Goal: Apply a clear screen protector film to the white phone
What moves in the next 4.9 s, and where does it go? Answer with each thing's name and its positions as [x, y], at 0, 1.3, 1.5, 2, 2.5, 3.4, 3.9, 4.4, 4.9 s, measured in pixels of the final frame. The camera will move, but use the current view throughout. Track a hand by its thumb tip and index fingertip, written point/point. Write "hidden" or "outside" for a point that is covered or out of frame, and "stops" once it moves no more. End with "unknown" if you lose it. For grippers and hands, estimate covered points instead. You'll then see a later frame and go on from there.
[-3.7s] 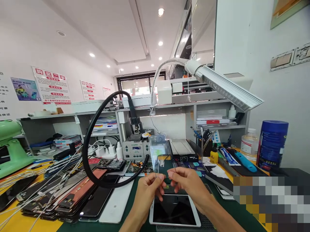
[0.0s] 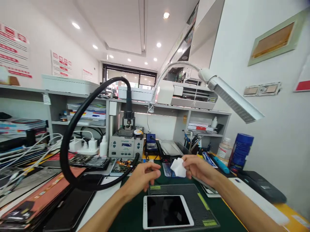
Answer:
small white cleaning cloth: [178, 168] [161, 173] [160, 175] [160, 178] [162, 173] [152, 194] [145, 194] [155, 197] [174, 196]
left hand: [161, 171]/[160, 170] [161, 174]/[159, 164] [161, 176]/[160, 172] [159, 176]/[156, 180] [158, 172]/[159, 173] [144, 166]/[148, 169] [145, 167]/[150, 170] [146, 168]/[150, 171] [147, 169]/[150, 173]
right hand: [180, 162]/[180, 165] [162, 167]/[160, 165] [162, 168]/[161, 158] [163, 170]/[158, 170] [164, 173]/[161, 173] [153, 192]/[153, 196] [145, 194]/[144, 195] [154, 199]/[156, 196] [173, 200]/[176, 193]

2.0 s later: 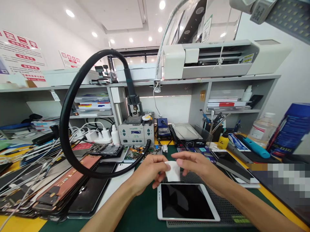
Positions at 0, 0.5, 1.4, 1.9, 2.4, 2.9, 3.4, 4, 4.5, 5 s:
small white cleaning cloth: [172, 171] [175, 164] [164, 186] [157, 185] [169, 188] [193, 188] [220, 193] [174, 174] [165, 172] [166, 185]
left hand: [171, 167]/[169, 172] [170, 163]/[172, 163] [154, 155]/[159, 157] [155, 156]/[161, 159] [156, 157]/[162, 160] [158, 158]/[162, 162] [160, 160]/[163, 164] [175, 169]/[177, 169] [166, 169]/[170, 164] [161, 156]/[161, 157]
right hand: [175, 161]/[171, 159] [178, 164]/[174, 163] [166, 183]/[167, 186] [158, 184]/[158, 185] [168, 191]/[171, 186] [192, 193]/[195, 183] [217, 196]/[218, 187] [175, 169]/[173, 172] [171, 173]/[167, 176] [172, 187]/[177, 197]

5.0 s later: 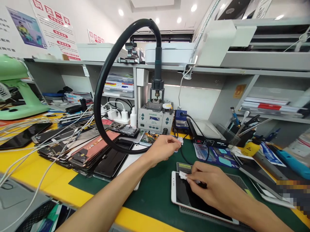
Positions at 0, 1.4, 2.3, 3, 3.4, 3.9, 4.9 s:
small white cleaning cloth: [183, 175] hidden [208, 229] [187, 187] [195, 202] [201, 176] [220, 191]

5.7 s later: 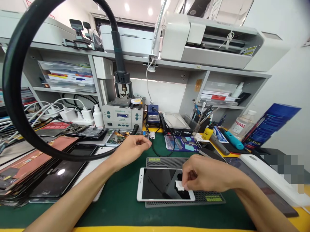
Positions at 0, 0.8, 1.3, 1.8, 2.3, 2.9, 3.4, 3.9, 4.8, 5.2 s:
small white cleaning cloth: [180, 186] [178, 166] [186, 188] [177, 167] [173, 173] [182, 172] [178, 170] [159, 171] [141, 220] [151, 169]
right hand: [188, 190]/[187, 193] [181, 165]/[185, 170] [196, 193]/[194, 194] [183, 167]/[186, 172] [176, 173]/[182, 179] [185, 173]/[193, 178] [182, 170]/[186, 175] [165, 172]/[166, 176] [151, 204]/[155, 211] [154, 167]/[159, 173]

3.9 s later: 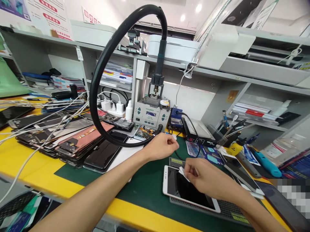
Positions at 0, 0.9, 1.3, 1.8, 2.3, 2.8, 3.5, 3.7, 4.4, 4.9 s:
small white cleaning cloth: [183, 173] [169, 210] [177, 168] [168, 168] [181, 174] [195, 180] [175, 202] [187, 197] [228, 184] [253, 177]
right hand: [190, 175]/[192, 179] [180, 200]/[184, 207] [181, 167]/[186, 174] [173, 166]/[175, 174] [188, 176]/[189, 181] [206, 185]/[203, 186] [181, 200]/[175, 200] [198, 201]/[194, 200] [263, 178]/[262, 183] [248, 138]/[249, 137]

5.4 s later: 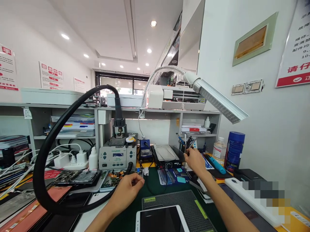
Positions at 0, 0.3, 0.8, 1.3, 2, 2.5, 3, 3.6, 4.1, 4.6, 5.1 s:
clear screen protector film: hidden hidden [185, 153] [182, 152] [147, 161] [144, 168] [146, 168] [150, 176] [147, 172] [140, 168] [139, 170]
left hand: [146, 179]/[144, 187] [147, 180]/[145, 189] [146, 180]/[144, 188] [146, 180]/[144, 187] [146, 171]/[146, 176] [140, 169]/[140, 173] [140, 169]/[141, 173] [144, 178]/[145, 183] [146, 175]/[147, 181] [146, 172]/[147, 177] [147, 176]/[147, 179]
right hand: [184, 154]/[186, 150] [183, 157]/[185, 154] [182, 156]/[184, 153] [186, 149]/[186, 149] [163, 164]/[162, 168] [157, 176]/[153, 184] [157, 173]/[157, 183] [152, 180]/[153, 192] [149, 186]/[148, 189] [156, 184]/[156, 161] [156, 184]/[154, 166]

